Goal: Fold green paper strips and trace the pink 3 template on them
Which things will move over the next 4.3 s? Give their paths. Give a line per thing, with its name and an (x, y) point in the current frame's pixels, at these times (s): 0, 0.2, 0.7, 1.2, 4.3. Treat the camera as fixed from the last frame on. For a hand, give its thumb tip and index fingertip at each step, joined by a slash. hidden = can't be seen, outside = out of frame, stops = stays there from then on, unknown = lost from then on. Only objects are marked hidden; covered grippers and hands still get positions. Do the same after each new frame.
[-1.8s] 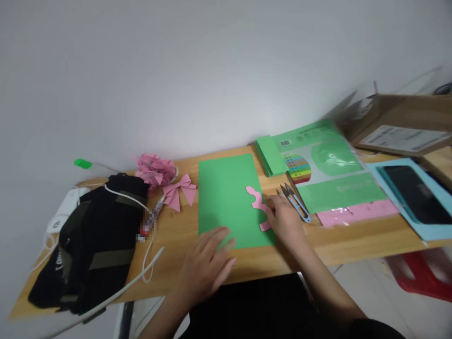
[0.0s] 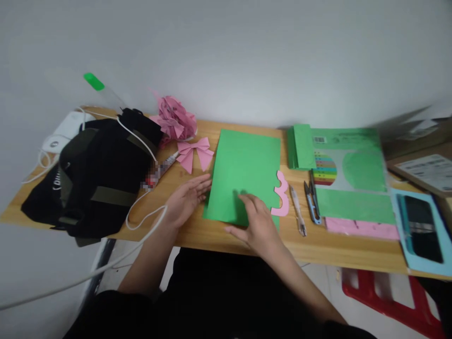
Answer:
green paper sheet: (245, 176) (254, 177) (254, 180) (254, 197) (218, 161)
left hand: (199, 182)/(211, 177) (207, 182)/(222, 176) (200, 182)/(215, 180) (214, 184)/(217, 182) (190, 168)/(193, 164)
right hand: (225, 225)/(234, 197) (226, 217)/(231, 199) (256, 220)/(256, 237) (255, 217)/(254, 200) (309, 187)/(258, 179)

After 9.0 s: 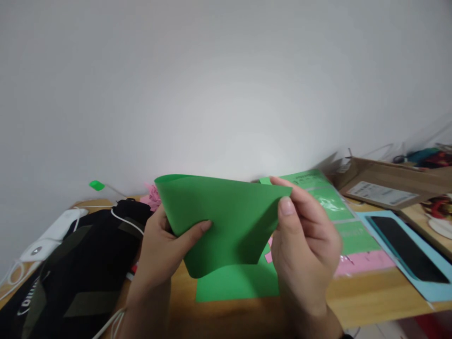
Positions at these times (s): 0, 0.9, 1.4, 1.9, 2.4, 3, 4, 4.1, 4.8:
right hand: (281, 204)/(275, 180) (276, 202)/(282, 185) (276, 202)/(284, 190) (277, 202)/(281, 190) (278, 202)/(281, 192) (276, 203)/(281, 192) (276, 201)/(278, 194) stops

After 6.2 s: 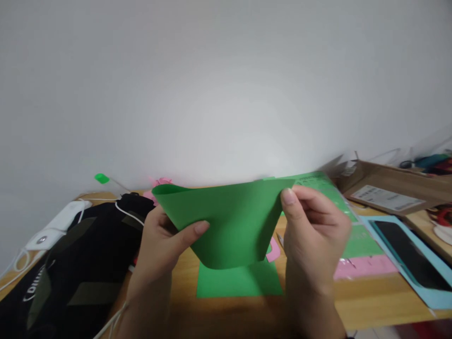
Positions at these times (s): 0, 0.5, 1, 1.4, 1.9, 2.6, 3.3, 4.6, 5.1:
green paper sheet: (228, 222) (228, 221) (237, 233) (240, 230) (234, 232) (240, 233) (230, 243) (221, 255) (229, 242)
left hand: (208, 222)/(199, 208) (195, 211)/(190, 200) (192, 204)/(188, 203) (191, 206)/(187, 207) (201, 213)/(197, 208) (193, 210)/(184, 210) (184, 229)/(169, 220) (127, 220)/(139, 216) (189, 216)/(182, 216)
right hand: (279, 192)/(281, 192) (282, 193)/(285, 190) (292, 189)/(294, 187) (295, 188)/(295, 188) (287, 193)/(290, 191) (296, 188)/(306, 188) (287, 201)/(294, 199) (283, 206)/(287, 204) (290, 200)/(294, 201)

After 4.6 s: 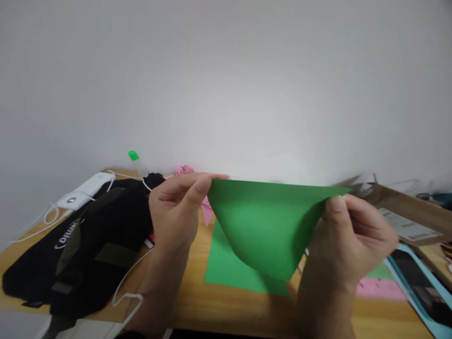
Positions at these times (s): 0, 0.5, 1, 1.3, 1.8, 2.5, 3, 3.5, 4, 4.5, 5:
green paper sheet: (272, 225) (270, 221) (282, 228) (266, 213) (258, 223) (282, 207) (268, 213) (244, 276) (222, 286) (228, 287) (224, 285)
left hand: (206, 178)/(212, 179) (239, 192)/(235, 190) (223, 187)/(224, 189) (220, 186)/(215, 182) (212, 177)/(208, 175) (243, 188)/(239, 184) (231, 181)/(228, 183) (253, 214)/(245, 221) (259, 338)/(263, 295) (260, 297)/(253, 260) (254, 292)/(254, 263)
right hand: (326, 197)/(326, 198) (331, 194)/(331, 198) (345, 195)/(355, 197) (327, 199)/(332, 201) (313, 196)/(317, 199) (344, 189)/(352, 190) (330, 188)/(336, 190) (302, 281)/(316, 302) outside outside (240, 296)/(246, 259)

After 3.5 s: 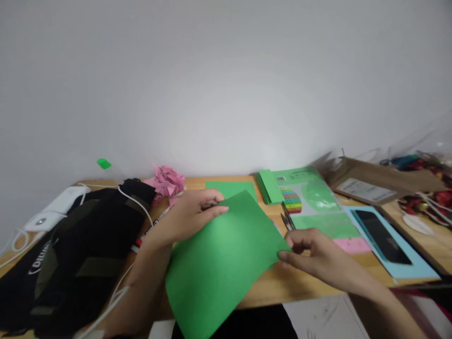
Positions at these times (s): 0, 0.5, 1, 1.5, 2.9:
green paper sheet: (222, 259) (213, 270) (218, 271) (215, 270) (223, 273)
left hand: (227, 201)/(221, 209) (250, 307)/(251, 270) (248, 272)/(241, 243) (243, 270)/(242, 245) (217, 261)/(212, 236)
right hand: (275, 252)/(288, 267) (250, 313)/(250, 325) (251, 314)/(253, 333) (229, 276)/(234, 243) (253, 303)/(252, 332)

